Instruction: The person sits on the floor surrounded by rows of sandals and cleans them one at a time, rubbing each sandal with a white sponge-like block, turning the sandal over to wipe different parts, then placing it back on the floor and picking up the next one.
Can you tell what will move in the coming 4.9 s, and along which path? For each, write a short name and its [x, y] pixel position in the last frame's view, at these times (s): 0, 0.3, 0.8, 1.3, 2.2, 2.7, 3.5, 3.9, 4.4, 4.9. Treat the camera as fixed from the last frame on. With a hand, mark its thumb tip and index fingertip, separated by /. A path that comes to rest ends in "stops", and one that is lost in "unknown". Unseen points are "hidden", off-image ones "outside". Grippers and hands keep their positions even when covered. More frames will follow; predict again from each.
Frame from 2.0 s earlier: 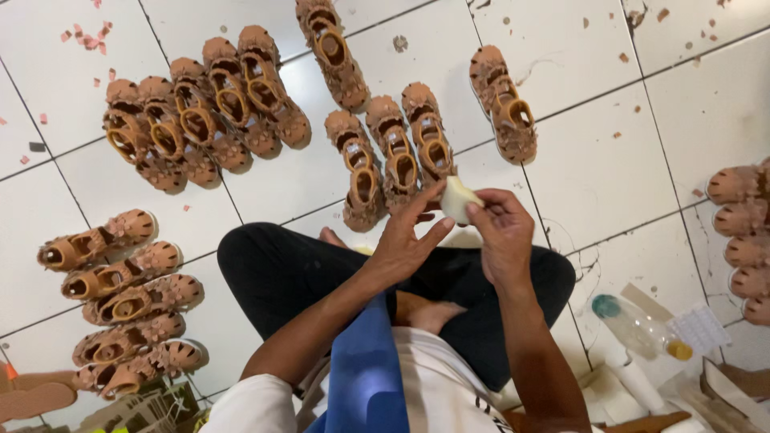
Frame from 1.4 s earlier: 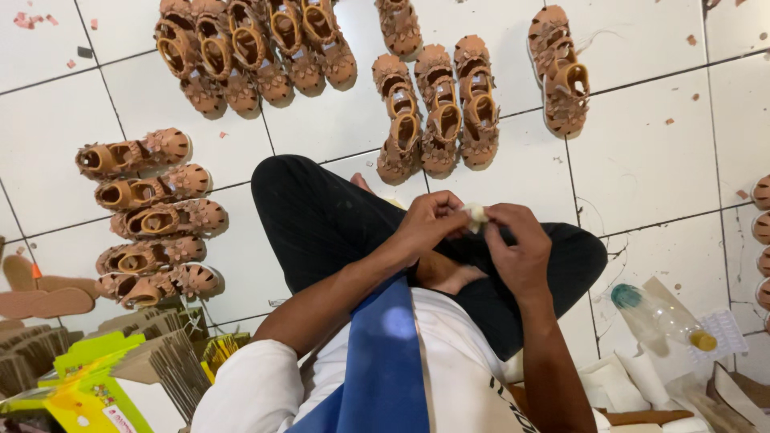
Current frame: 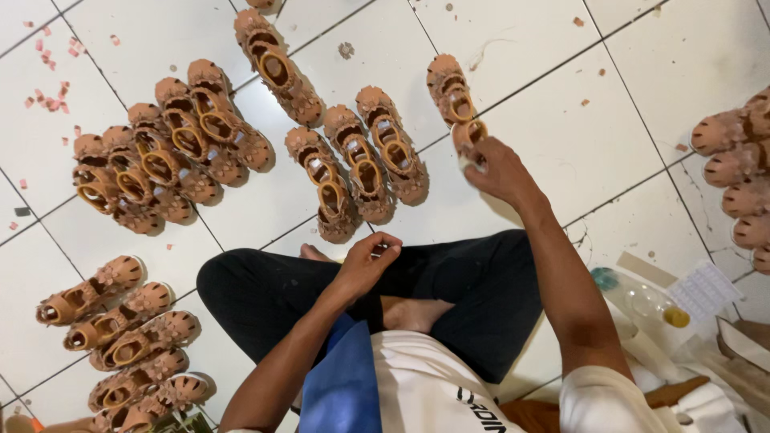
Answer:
white sponge block: [472, 165] [465, 238] [466, 322] [424, 382] [431, 293] [415, 298] [509, 281] [537, 226] [465, 262] [451, 288]
tan flower sandal: [473, 144] [455, 230] [409, 304] [401, 340] [412, 324] [413, 323] [462, 177] [465, 188] stops
tan flower sandal: [450, 88] [450, 88] [450, 88] [450, 88] [450, 88] [450, 88] [450, 88] [471, 147] [437, 331] [414, 337]
left hand: [397, 250]/[399, 246] [410, 246]/[406, 227] [384, 269]/[414, 260] [406, 329]/[406, 319] [413, 319]/[403, 299] [413, 323]/[403, 298] [464, 153]/[457, 119] [485, 150]/[479, 137] [435, 316]/[418, 276] [420, 329]/[418, 304]
right hand: [468, 170]/[476, 162] [473, 242]/[470, 230] [475, 331]/[468, 313] [439, 388]/[431, 376] [437, 299]/[433, 281] [426, 308]/[422, 293] [515, 285]/[512, 273] [543, 230]/[541, 221] [474, 267]/[467, 258] [456, 298]/[457, 278]

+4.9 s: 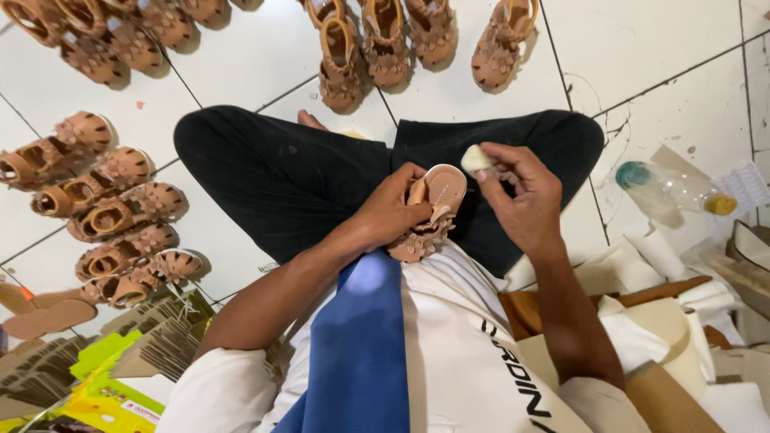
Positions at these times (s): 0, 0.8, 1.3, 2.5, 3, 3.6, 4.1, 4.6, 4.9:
white sponge block: [476, 160] [453, 180] [492, 63] [579, 156] [575, 134] [491, 131] [572, 108] [558, 116] [556, 128]
tan flower sandal: [503, 43] [503, 43] [504, 41] [519, 182] [520, 199] [481, 186] outside outside outside
tan flower sandal: [428, 214] [427, 214] [412, 197] [457, 167] [435, 213] [421, 213] [382, 15] outside outside
left hand: [433, 210]/[431, 185] [427, 209]/[421, 185] [391, 160]/[417, 168] [463, 135]/[473, 152] [452, 185]/[444, 197] [427, 241]/[440, 212] outside outside outside
right hand: [481, 172]/[485, 148] [470, 202]/[459, 189] [494, 53]/[498, 43] [582, 162]/[588, 160] [580, 139]/[586, 134] [496, 133]/[497, 129] [581, 110]/[585, 102] [564, 117]/[568, 110] [566, 114]/[561, 114]

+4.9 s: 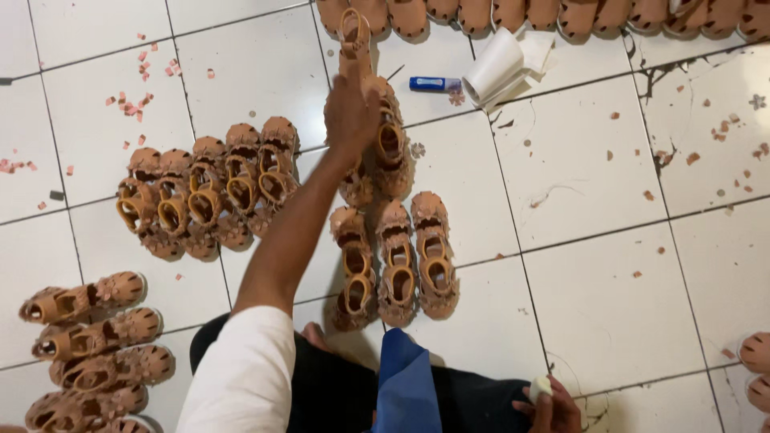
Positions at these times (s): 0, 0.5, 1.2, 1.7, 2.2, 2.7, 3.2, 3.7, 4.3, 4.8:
white sponge block: [540, 388] [539, 388] [542, 377] [544, 376] [545, 375] [545, 373] [545, 379] [541, 378] [489, 361] [529, 376]
tan strap sandal: [354, 46] [365, 2] hidden hidden hidden hidden hidden hidden hidden hidden
tan flower sandal: [355, 298] [355, 298] [355, 298] [355, 298] [355, 298] [355, 298] [355, 298] [357, 298] [421, 375] [461, 397]
left hand: [378, 82]/[355, 49] outside outside outside outside outside outside [357, 308]/[359, 278] [411, 385]/[401, 372] outside/[397, 394]
right hand: [550, 380]/[545, 374] [541, 368]/[541, 366] [546, 383]/[550, 377] [556, 381]/[562, 376] [553, 377]/[558, 373] [551, 379]/[556, 375] [549, 384]/[556, 381] [541, 382]/[547, 372] [489, 373]/[494, 352] [539, 394]/[536, 369]

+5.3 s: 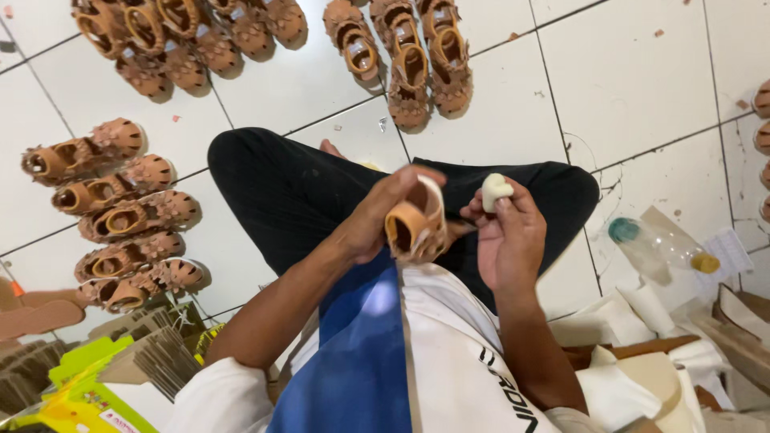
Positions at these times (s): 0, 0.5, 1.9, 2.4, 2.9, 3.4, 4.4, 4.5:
white sponge block: [494, 191] [491, 196] [495, 223] [476, 161] [555, 97] [469, 142] [461, 191] [452, 190]
tan flower sandal: [419, 223] [436, 247] [420, 234] [444, 194] [541, 110] stops
tan flower sandal: [354, 42] [354, 42] [354, 42] [354, 42] [347, 23] [437, 183] [434, 218] [434, 218]
left hand: [405, 170]/[436, 180] [452, 246]/[451, 233] [423, 211]/[426, 210] [446, 164]/[452, 164] [355, 76]/[365, 58] [427, 175]/[431, 158] [442, 221]/[442, 212] [441, 223]/[441, 217]
right hand: [503, 201]/[497, 183] [498, 205]/[494, 189] [506, 234]/[500, 217] [482, 165]/[478, 154] [563, 99]/[561, 92] [477, 146]/[474, 138] [472, 201]/[467, 186] [461, 202]/[456, 185]

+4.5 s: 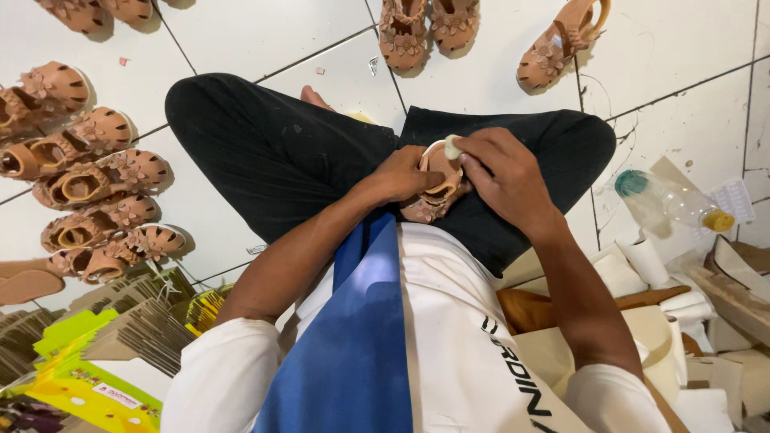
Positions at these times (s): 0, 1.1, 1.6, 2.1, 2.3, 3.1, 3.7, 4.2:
white sponge block: [454, 147] [454, 162] [565, 152] [523, 81] [523, 74] [480, 190] [472, 164] [429, 62]
tan flower sandal: [561, 43] [561, 43] [561, 43] [572, 37] [572, 34] [503, 124] [449, 96] [428, 24]
tan flower sandal: [434, 183] [440, 183] [524, 26] outside outside outside outside outside
left hand: [439, 180]/[439, 172] [438, 194]/[447, 153] [537, 32]/outside [512, 33]/outside [520, 18]/outside outside [411, 0]/[451, 2] outside
right hand: [464, 159]/[458, 141] [464, 165]/[460, 153] [570, 159]/[573, 142] [516, 70]/[519, 61] [517, 74]/[518, 69] [490, 191]/[481, 183] [479, 163]/[470, 156] [445, 55]/[437, 51]

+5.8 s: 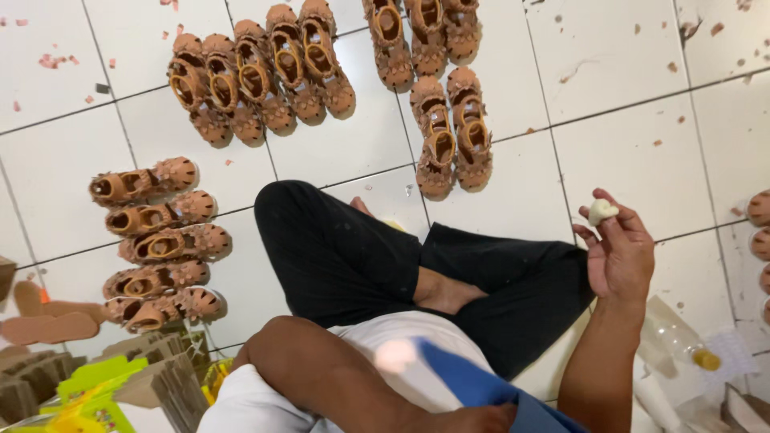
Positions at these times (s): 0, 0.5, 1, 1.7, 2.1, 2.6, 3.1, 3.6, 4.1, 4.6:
white sponge block: [602, 212] [566, 213] [557, 225] [532, 235] [543, 227] [519, 228] [556, 174] [577, 187] [525, 259] [541, 218]
tan flower sandal: [437, 164] [437, 164] [437, 164] [437, 164] [437, 164] [464, 185] [498, 204] [496, 193] [485, 248] [466, 226]
right hand: [609, 213]/[609, 202] [576, 219]/[573, 208] [567, 229]/[563, 218] [542, 234]/[537, 226] [549, 231]/[550, 219] [528, 231]/[525, 220] [561, 181]/[553, 169] [576, 195]/[575, 180] [539, 257]/[532, 248] [550, 221]/[550, 208]

